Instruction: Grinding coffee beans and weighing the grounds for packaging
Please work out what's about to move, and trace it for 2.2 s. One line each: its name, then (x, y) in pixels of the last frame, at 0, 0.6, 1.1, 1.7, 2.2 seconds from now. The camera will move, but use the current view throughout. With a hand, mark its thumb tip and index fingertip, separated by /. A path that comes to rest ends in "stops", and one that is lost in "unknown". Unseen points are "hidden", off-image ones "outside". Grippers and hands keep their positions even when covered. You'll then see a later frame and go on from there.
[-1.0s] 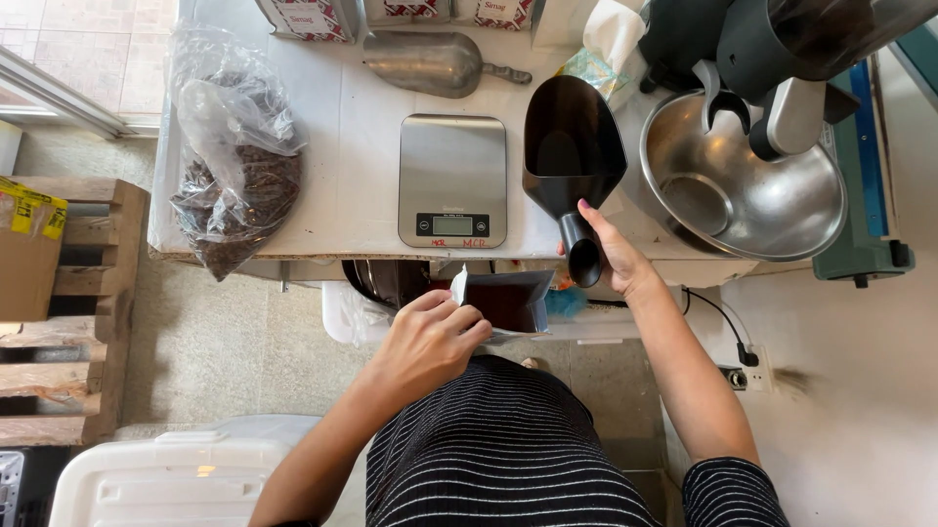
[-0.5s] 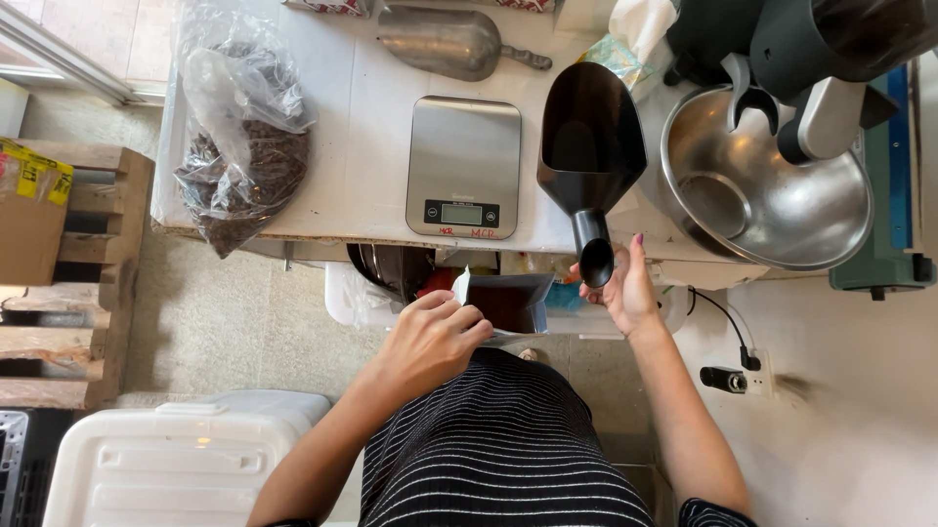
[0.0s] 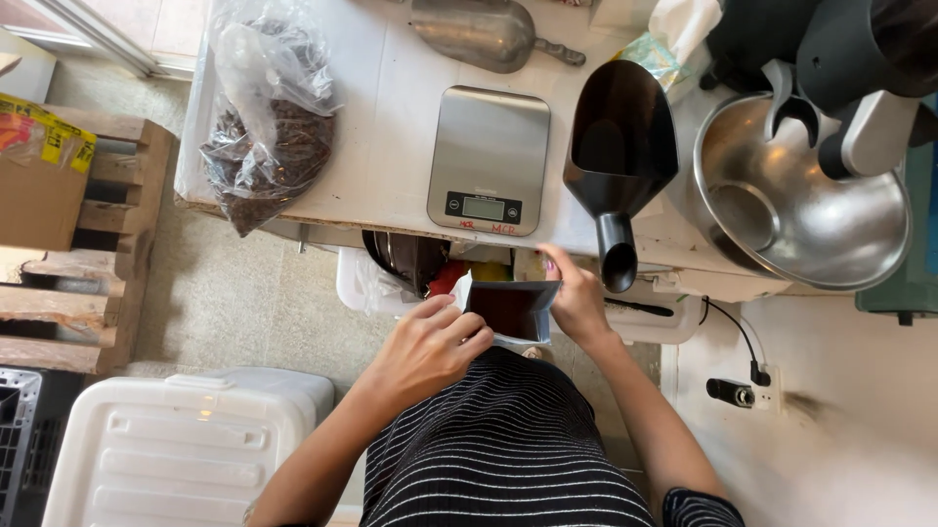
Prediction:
open foil-lined coffee pouch: (509, 310) (493, 292) (493, 292) (498, 296) (499, 298)
left hand: (476, 328)/(481, 335) (470, 309)/(468, 321) (468, 309)/(465, 323) stops
right hand: (553, 269)/(536, 248) (535, 247)/(512, 212) (534, 257)/(527, 218) (539, 262)/(545, 224) (542, 267)/(552, 230)

